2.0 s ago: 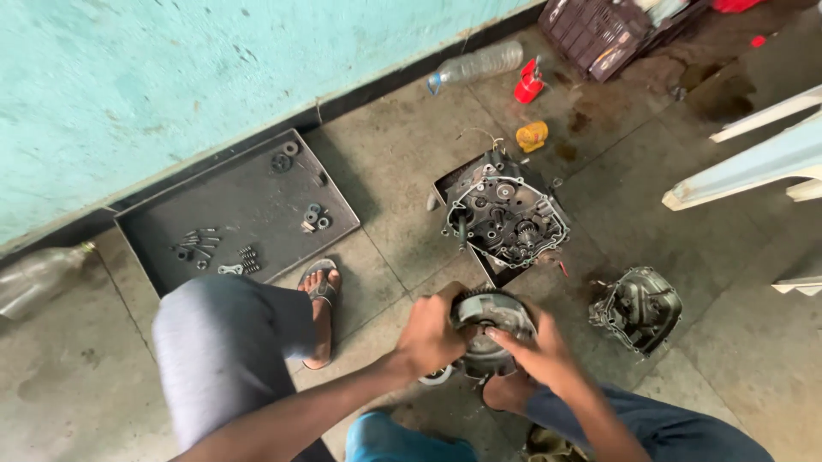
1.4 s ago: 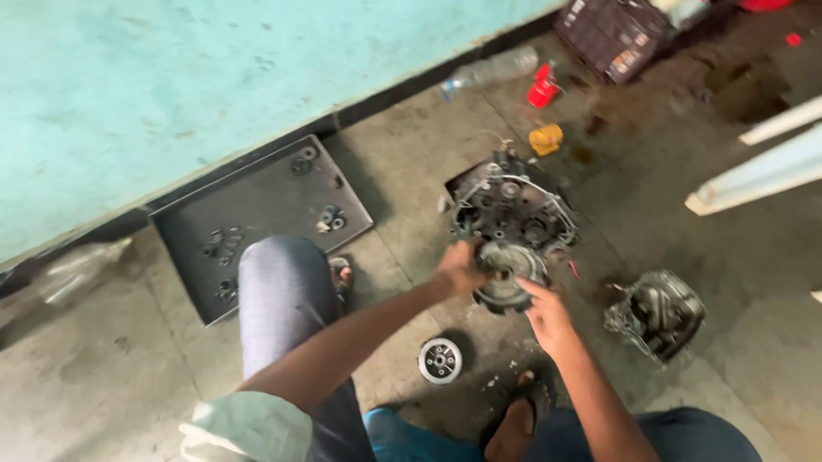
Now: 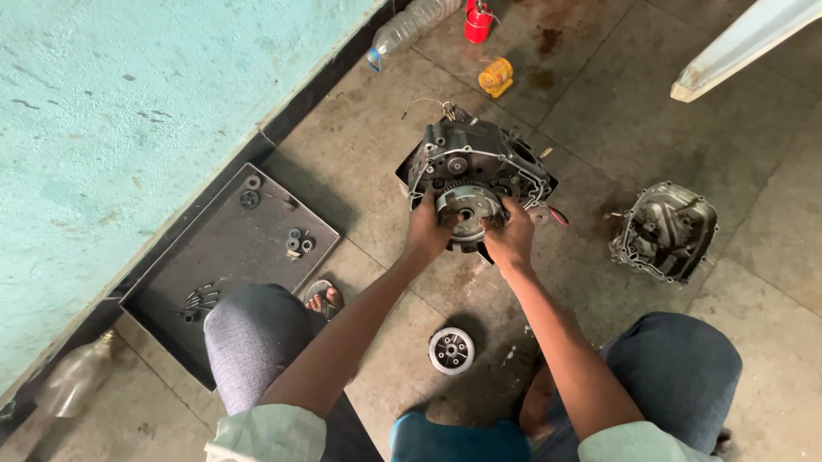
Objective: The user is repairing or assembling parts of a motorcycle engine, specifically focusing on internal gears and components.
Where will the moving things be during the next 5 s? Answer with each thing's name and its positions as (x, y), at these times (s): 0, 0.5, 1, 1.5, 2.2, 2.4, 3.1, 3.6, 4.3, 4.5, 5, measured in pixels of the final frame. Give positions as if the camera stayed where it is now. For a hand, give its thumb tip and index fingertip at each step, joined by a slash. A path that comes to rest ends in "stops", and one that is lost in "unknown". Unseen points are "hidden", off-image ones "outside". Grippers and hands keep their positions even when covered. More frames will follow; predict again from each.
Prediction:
left hand: (460, 216)/(443, 189) (459, 219)/(443, 192) (457, 219)/(436, 190) (461, 215)/(443, 196) (454, 214)/(439, 196) (454, 213)/(440, 196) (450, 214)/(436, 195) (447, 218)/(426, 195) (453, 219)/(430, 212) (449, 217)/(426, 210) (446, 215)/(422, 210)
right hand: (481, 220)/(490, 198) (482, 219)/(494, 195) (480, 218)/(492, 192) (483, 216)/(497, 190) (479, 216)/(494, 191) (478, 216)/(494, 191) (483, 229)/(499, 229) (479, 236)/(482, 245) (474, 230)/(478, 235) (470, 227)/(476, 236) (461, 221)/(467, 232)

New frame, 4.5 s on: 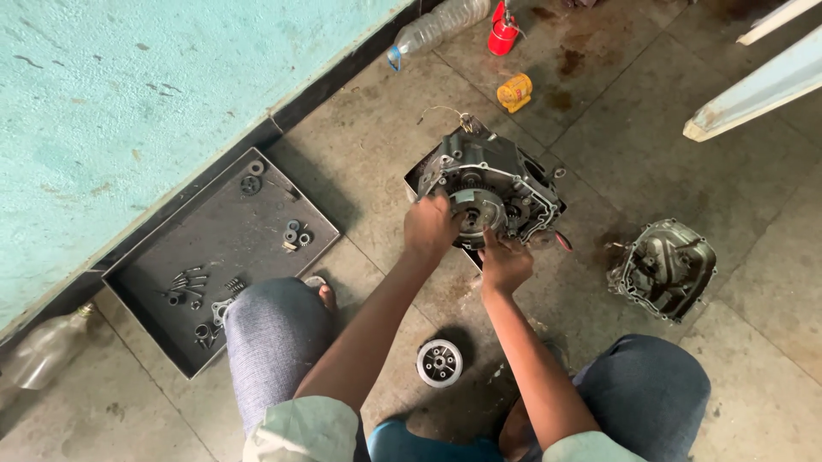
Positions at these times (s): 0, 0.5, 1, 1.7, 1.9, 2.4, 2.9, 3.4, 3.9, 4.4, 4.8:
clutch basket with ring gear: (475, 214) (475, 213) (477, 212) (483, 215) (485, 213) (488, 213) (504, 184) stops
round silver clutch hub: (439, 362) (439, 362) (439, 362) (439, 362) (439, 362) (439, 362) (456, 340) (449, 337) (451, 326) (484, 403) (479, 398)
left hand: (466, 216)/(442, 206) (463, 213)/(438, 205) (461, 209)/(437, 196) (462, 211)/(448, 201) (466, 214)/(448, 197) (473, 215)/(452, 201) (431, 345)/(414, 320) (440, 344)/(430, 330) (446, 325)/(441, 306) (478, 323)/(481, 298) (467, 343)/(470, 307)
right hand: (486, 228)/(491, 238) (478, 221)/(482, 233) (477, 219)/(487, 232) (480, 228)/(493, 234) (483, 223)/(494, 233) (479, 275)/(494, 285) (472, 344)/(480, 336) (469, 346)/(472, 347) (485, 326)/(485, 311) (528, 337)/(527, 313) (521, 343)/(524, 327)

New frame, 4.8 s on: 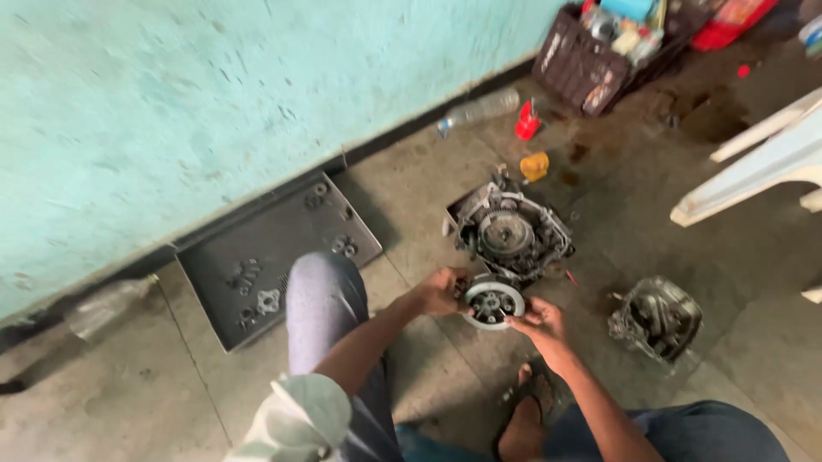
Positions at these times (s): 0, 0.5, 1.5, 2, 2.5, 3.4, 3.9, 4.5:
round silver clutch hub: (492, 304) (473, 324) (451, 360) stops
left hand: (471, 314)/(475, 289) (465, 340)/(451, 301) (544, 378)/(529, 366) (450, 286)/(447, 273) (456, 278)/(452, 273) (453, 291)/(452, 284) stops
right hand: (509, 321)/(511, 311) (489, 339)/(487, 332) (513, 349)/(515, 358) (518, 428)/(520, 427) (497, 394)/(501, 396) (472, 358)/(475, 362) (466, 350)/(471, 354) (450, 328)/(456, 331)

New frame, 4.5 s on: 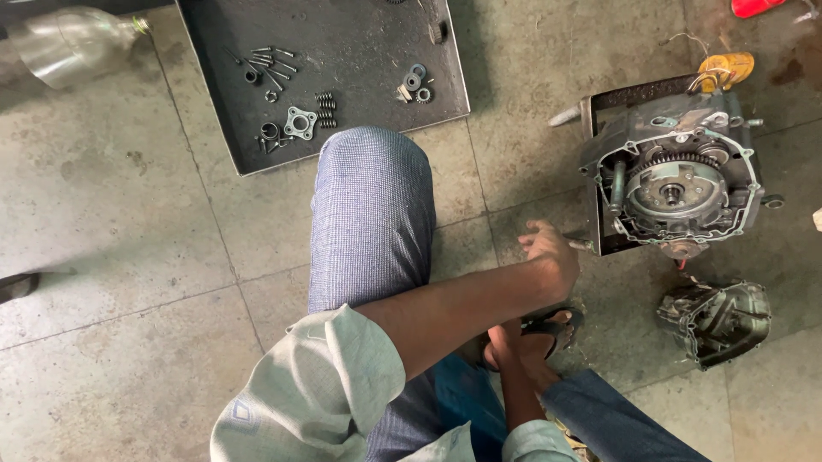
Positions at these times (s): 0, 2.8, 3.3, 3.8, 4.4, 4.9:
flat metal washer: hidden (712, 359) (484, 440) outside outside outside
olive green rag: (570, 438) (570, 438) (570, 438) (570, 438) (570, 438) outside
right hand: (497, 302)/(500, 305) (749, 396)/(684, 328) outside outside outside outside

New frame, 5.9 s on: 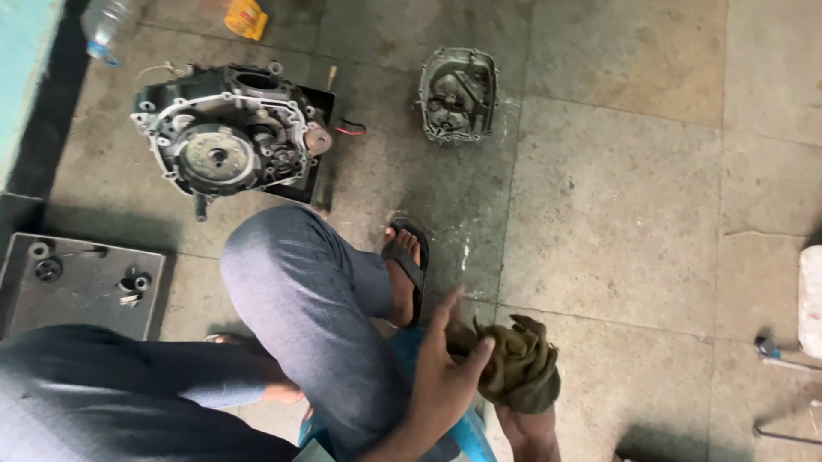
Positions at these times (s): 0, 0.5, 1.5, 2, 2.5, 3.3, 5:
olive green rag: (516, 363) (534, 366) (542, 361) (533, 360) (530, 366) (538, 341) (530, 332)
left hand: (491, 340)/(463, 291) (504, 340)/(515, 325) (539, 351)/(522, 341) (551, 360)/(553, 366) (541, 344)/(544, 341) (571, 369)/(571, 359) (595, 366)/(588, 356)
right hand: (525, 366)/(515, 341) (567, 355)/(551, 330) (541, 345)/(552, 328) unknown

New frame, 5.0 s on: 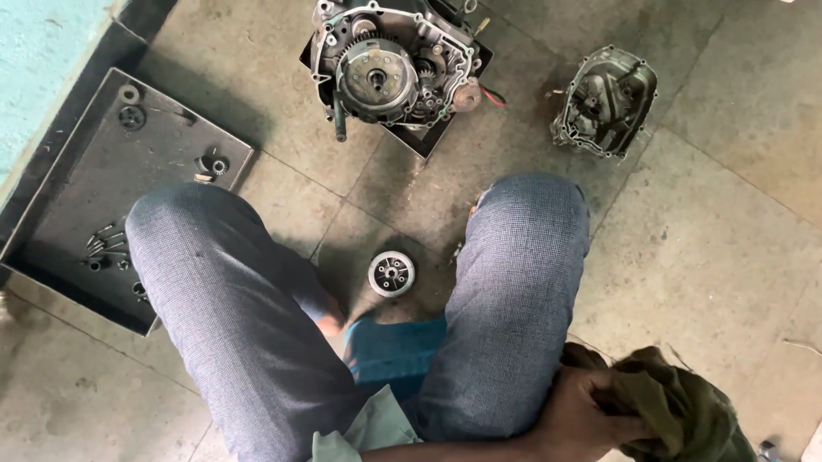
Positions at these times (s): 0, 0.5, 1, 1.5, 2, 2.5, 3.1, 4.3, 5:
flat metal washer: hidden hidden hidden hidden (639, 405) (664, 434) (659, 445) hidden hidden
olive green rag: (668, 404) (668, 411) (637, 413) (611, 381) (610, 364) (606, 380) (612, 390) (604, 365) (607, 382)
left hand: (655, 426)/(647, 412) (649, 438)/(652, 431) (640, 419)/(640, 414) (635, 423)/(645, 409) (627, 431)/(643, 424) (644, 443)/(655, 436) (628, 452)/(629, 437) (643, 429)/(647, 419) (641, 426)/(639, 420)

